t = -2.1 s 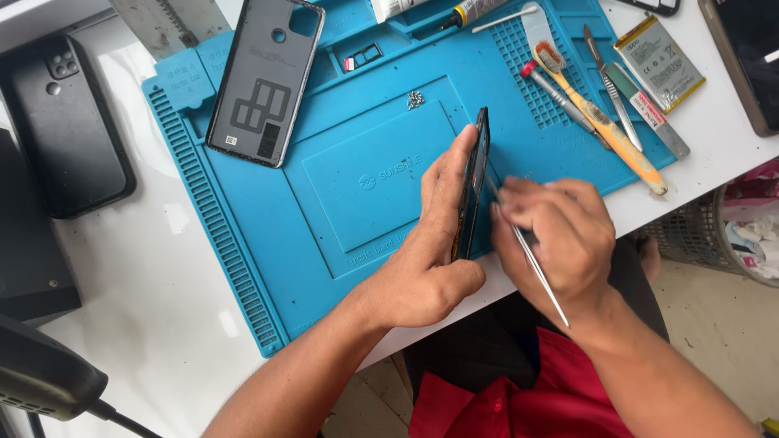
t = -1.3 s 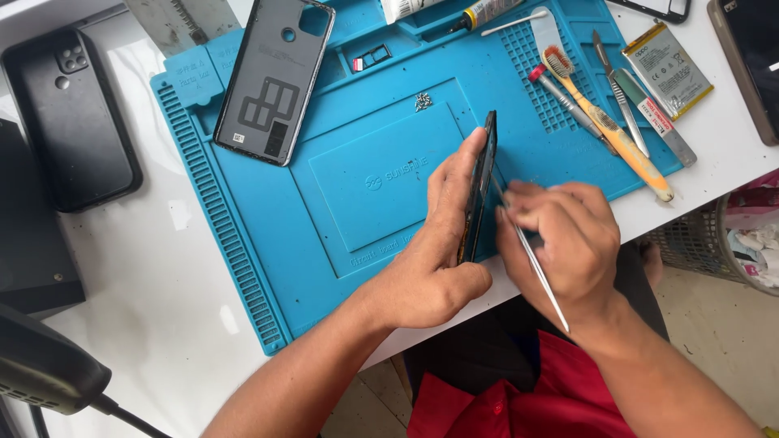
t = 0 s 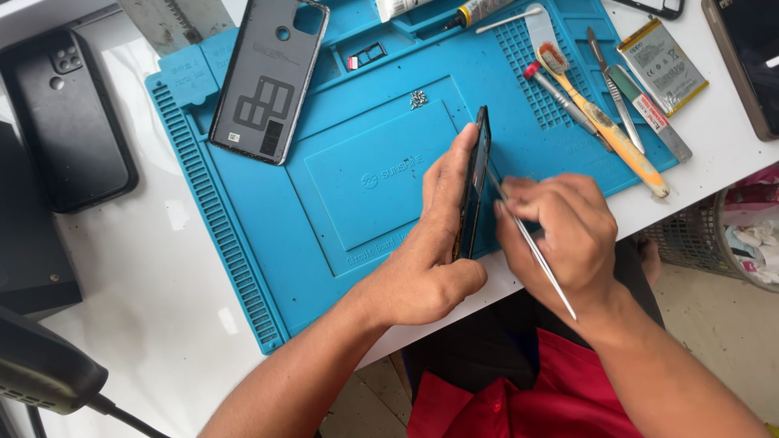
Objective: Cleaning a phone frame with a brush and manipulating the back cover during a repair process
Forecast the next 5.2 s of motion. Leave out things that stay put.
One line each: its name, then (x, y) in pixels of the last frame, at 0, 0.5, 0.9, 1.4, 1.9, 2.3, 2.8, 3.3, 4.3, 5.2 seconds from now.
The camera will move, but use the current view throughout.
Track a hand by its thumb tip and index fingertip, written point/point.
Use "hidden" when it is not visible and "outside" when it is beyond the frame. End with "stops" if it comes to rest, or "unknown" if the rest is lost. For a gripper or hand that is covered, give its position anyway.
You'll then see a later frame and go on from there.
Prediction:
phone frame with circuit board: (473, 184) (472, 185) (471, 184) (462, 198) (448, 188) (448, 189) (474, 207) (486, 240) (518, 194) (532, 206)
metal tweezers: (532, 245) (537, 250) (533, 231) (681, 238) (545, 223) (546, 249) (625, 303) (641, 219) (667, 213) (697, 238)
left hand: (462, 275)/(474, 129) (462, 274)/(474, 129) (466, 271)/(469, 127) (457, 254)/(450, 117) (443, 242)/(425, 108) (441, 243)/(423, 107) (439, 251)/(466, 124) (426, 260)/(511, 162) (417, 151)/(484, 174) (440, 164)/(487, 186)
right hand: (499, 202)/(516, 217) (502, 206)/(515, 221) (503, 185)/(514, 197) (621, 202)/(641, 185) (518, 220)/(515, 197) (548, 240)/(544, 248) (586, 306)/(577, 290) (592, 226)/(584, 204) (632, 218)/(640, 201) (659, 248)/(649, 225)

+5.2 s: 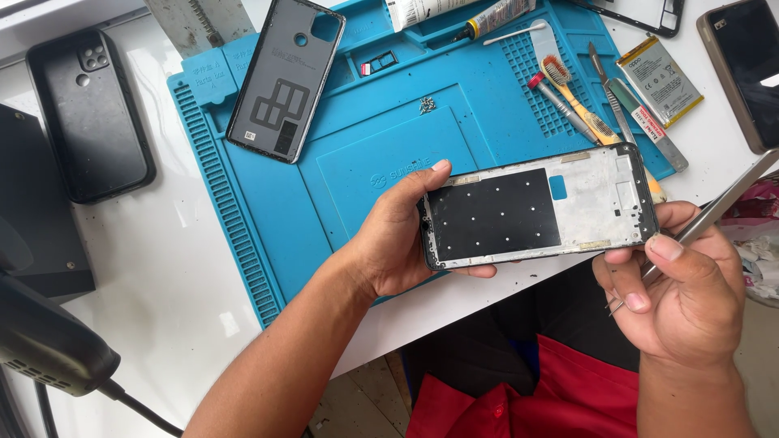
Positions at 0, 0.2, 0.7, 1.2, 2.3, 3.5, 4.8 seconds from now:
phone frame with circuit board: (537, 207) (530, 204) (475, 139) (463, 130) (420, 138) (480, 201) (483, 208)
metal tweezers: (694, 231) (679, 220) (614, 198) (578, 140) (574, 147) hidden hidden
yellow-orange toothbrush: (599, 127) (599, 127) (599, 127) (599, 127) (522, 263) (622, 171) (636, 201)
left hand: (449, 164)/(493, 188) (446, 167)/(488, 186) (408, 162)/(457, 136) (402, 196)/(455, 133) (435, 186)/(454, 124) (457, 256)/(507, 197) (456, 259)/(501, 213)
right hand: (659, 248)/(650, 226) (647, 240)/(633, 220) (610, 214)/(617, 178) (576, 152)/(588, 126) (568, 287)/(539, 257) (665, 176)/(643, 162) (661, 223)/(657, 193)

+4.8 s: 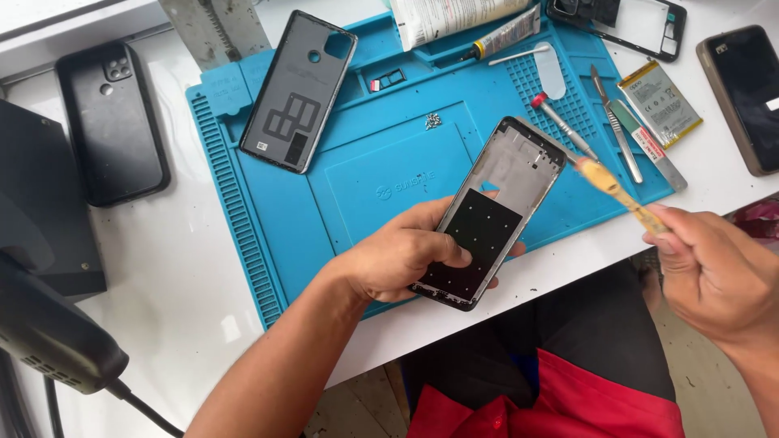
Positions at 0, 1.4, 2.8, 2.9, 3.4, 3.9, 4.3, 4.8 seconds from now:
phone frame with circuit board: (489, 213) (484, 204) (503, 187) (502, 178) (464, 172) (447, 182) (446, 177) (430, 158)
yellow-orange toothbrush: (639, 211) (606, 189) (623, 174) (619, 186) (540, 246) (520, 252) (521, 249) (530, 293)
left hand: (462, 261)/(507, 219) (461, 255)/(504, 198) (397, 158)/(445, 138) (386, 149)/(432, 128) (402, 155)/(431, 123) (402, 151)/(435, 108) (411, 147)/(438, 109) (384, 136)/(416, 97)
right hand: (664, 234)/(660, 205) (630, 210)/(628, 188) (603, 198)/(607, 187) (596, 205)/(603, 201) (503, 271)/(506, 226) (476, 277)/(485, 234) (481, 276)/(485, 229) (537, 316)/(528, 280)

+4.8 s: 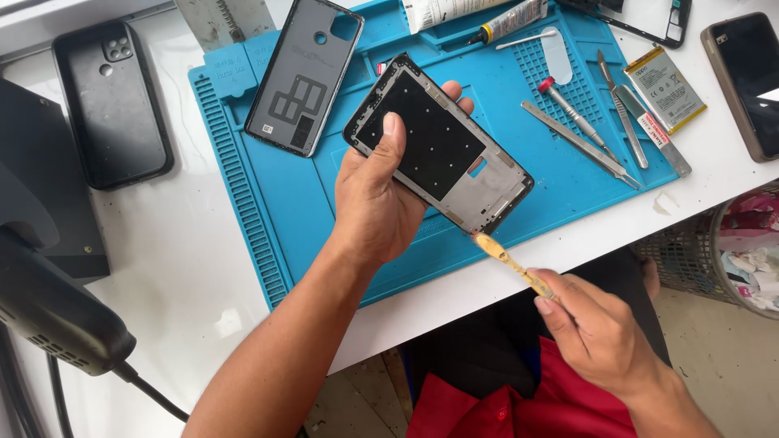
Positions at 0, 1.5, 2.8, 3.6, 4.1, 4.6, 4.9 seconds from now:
phone frame with circuit board: (438, 145) (465, 183) (469, 199) (489, 239) (479, 235) (469, 237) (471, 244)
yellow-orange toothbrush: (536, 282) (561, 237) (564, 245) (559, 187) (573, 214) (642, 131) (624, 130)
left hand: (393, 121)/(423, 83) (436, 145)/(464, 119) (449, 156)/(488, 144) (481, 190)/(512, 183) (477, 186)/(508, 176) (472, 177)/(495, 174) (477, 187)/(481, 184)
right hand: (542, 305)/(533, 269) (567, 259)/(567, 229) (577, 270)/(574, 244) (571, 213)/(570, 183) (575, 251)/(568, 218) (660, 160)/(658, 131) (637, 153)/(645, 130)

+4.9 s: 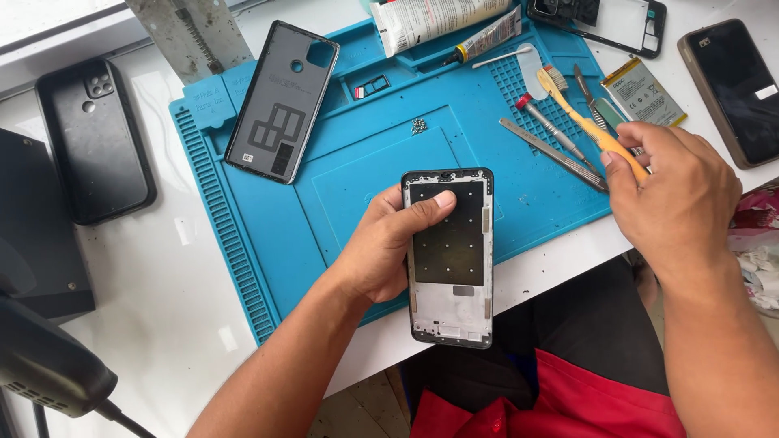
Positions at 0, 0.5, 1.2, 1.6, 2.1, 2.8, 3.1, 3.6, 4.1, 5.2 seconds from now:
phone frame with circuit board: (449, 257) (434, 227) (435, 199) (409, 183) (408, 180) (408, 181) (407, 183) (412, 195) stops
left hand: (452, 201)/(458, 196) (409, 165)/(434, 167) (388, 151)/(412, 124) (371, 148)/(427, 123) (322, 144)/(443, 123) (347, 152)/(432, 125) (394, 149)/(436, 135) (392, 145)/(437, 143) (401, 152)/(444, 150) (396, 146)/(438, 147)
right hand: (616, 157)/(622, 134) (479, 325)/(481, 292) (471, 258)/(466, 227) (417, 280)/(426, 230) (413, 279)/(427, 236) (421, 269)/(431, 235) (423, 270)/(433, 236) (466, 272)/(473, 244) (497, 240)/(496, 211) (470, 267)/(487, 219)

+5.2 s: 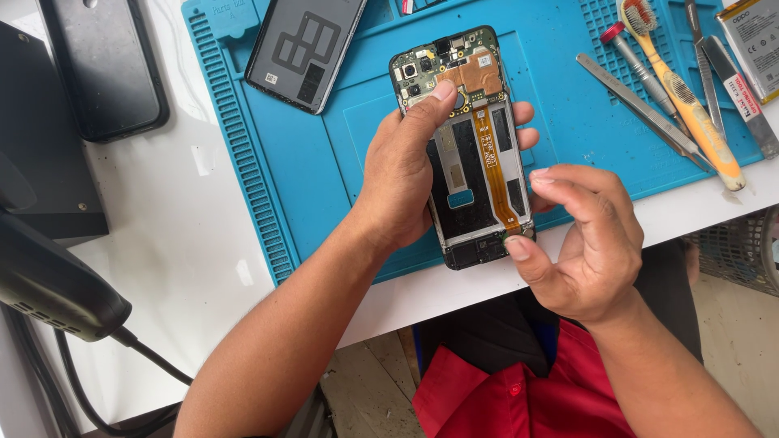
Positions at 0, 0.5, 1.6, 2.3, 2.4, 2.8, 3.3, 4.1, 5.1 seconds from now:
phone frame with circuit board: (463, 148) (465, 154) (490, 169) (465, 143) (462, 140) (430, 127) (260, 200) (258, 195) (224, 159)
left hand: (451, 83)/(498, 91) (444, 83)/(496, 91) (455, 91)/(508, 109) (435, 78)/(490, 80) (432, 79)/(472, 79) (423, 60)/(410, 32) (256, 142)/(205, 104) (232, 149)/(209, 137) (192, 60)/(182, 44)
right hand: (519, 240)/(547, 185) (508, 257)/(534, 180) (550, 266)/(563, 185) (523, 243)/(542, 178) (509, 246)/(534, 186) (509, 241)/(529, 198) (528, 236)/(526, 213) (528, 222)/(524, 209) (566, 238)/(558, 218)

